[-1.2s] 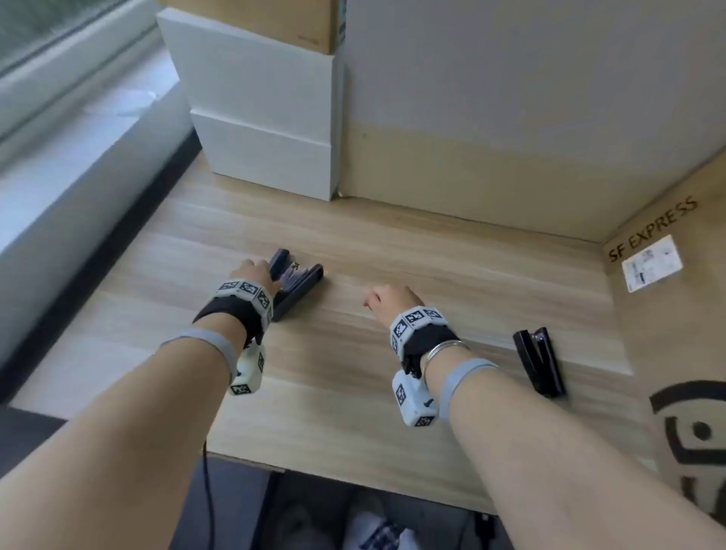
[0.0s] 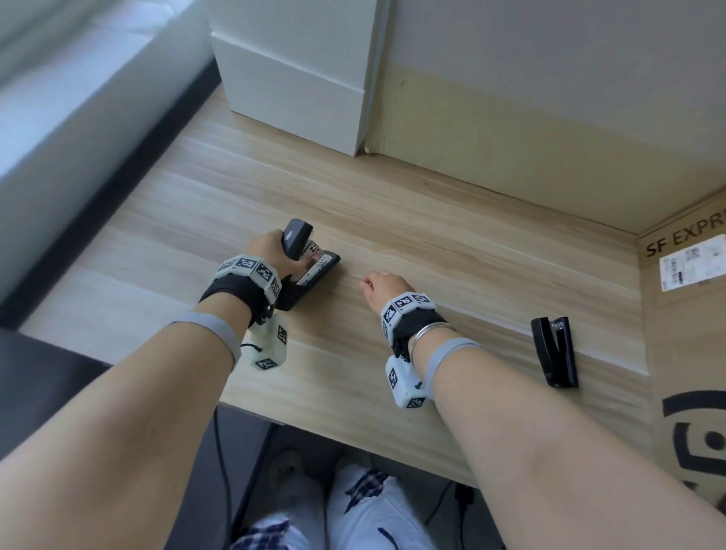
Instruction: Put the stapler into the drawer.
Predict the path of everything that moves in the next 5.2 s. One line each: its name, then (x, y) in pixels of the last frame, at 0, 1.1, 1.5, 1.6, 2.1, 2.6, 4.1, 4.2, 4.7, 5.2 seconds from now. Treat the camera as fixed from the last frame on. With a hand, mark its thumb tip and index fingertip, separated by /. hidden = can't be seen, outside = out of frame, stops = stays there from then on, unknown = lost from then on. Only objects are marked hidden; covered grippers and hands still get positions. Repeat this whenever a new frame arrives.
large dark gray stapler: (304, 263) (80, 449) (131, 440) (139, 437) (154, 426) (153, 423) hidden hidden hidden hidden
slim black stapler: (555, 352) hidden hidden hidden hidden hidden (559, 337) (557, 336) (450, 310) (285, 341)
left hand: (310, 259)/(287, 250) (69, 469)/(37, 478) (124, 459)/(103, 450) (133, 455)/(114, 447) (149, 444)/(131, 436) (158, 439)/(130, 427) (387, 301)/(384, 300) (391, 302)/(389, 300) (419, 305)/(407, 304) (298, 330)/(282, 315)
right hand: (365, 280)/(366, 286) (219, 335)/(224, 298) (219, 334)/(224, 297) (219, 335)/(224, 297) (218, 335)/(222, 297) (217, 335)/(221, 297) (544, 359)/(580, 329) (543, 361)/(576, 333) (441, 322)/(465, 305) (292, 364)/(307, 315)

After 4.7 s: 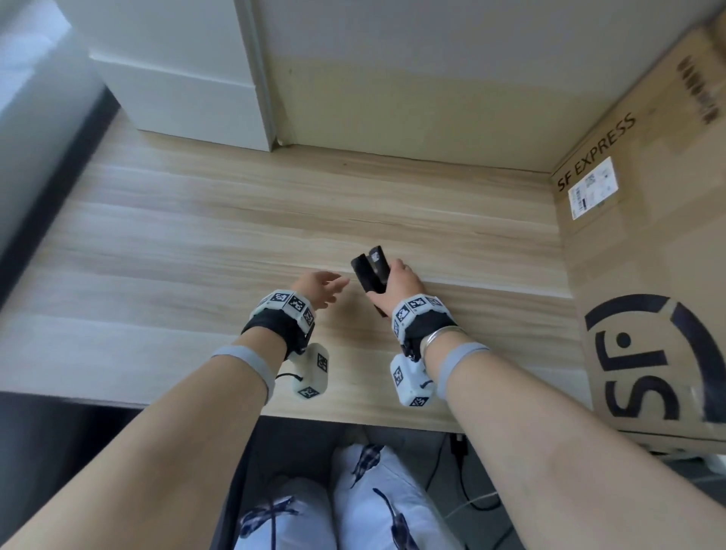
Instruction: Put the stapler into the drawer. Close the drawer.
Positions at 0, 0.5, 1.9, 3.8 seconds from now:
slim black stapler: (372, 276) (219, 335) (184, 439) (186, 446)
gray drawer with wooden front: (191, 487) (191, 487) (191, 487) (161, 486)
left hand: (346, 277)/(340, 280) (233, 324)/(219, 314) (186, 456)/(179, 442) outside
right hand: (370, 289)/(392, 269) (233, 356)/(241, 308) (242, 323)/(249, 288) (246, 326)/(250, 293)

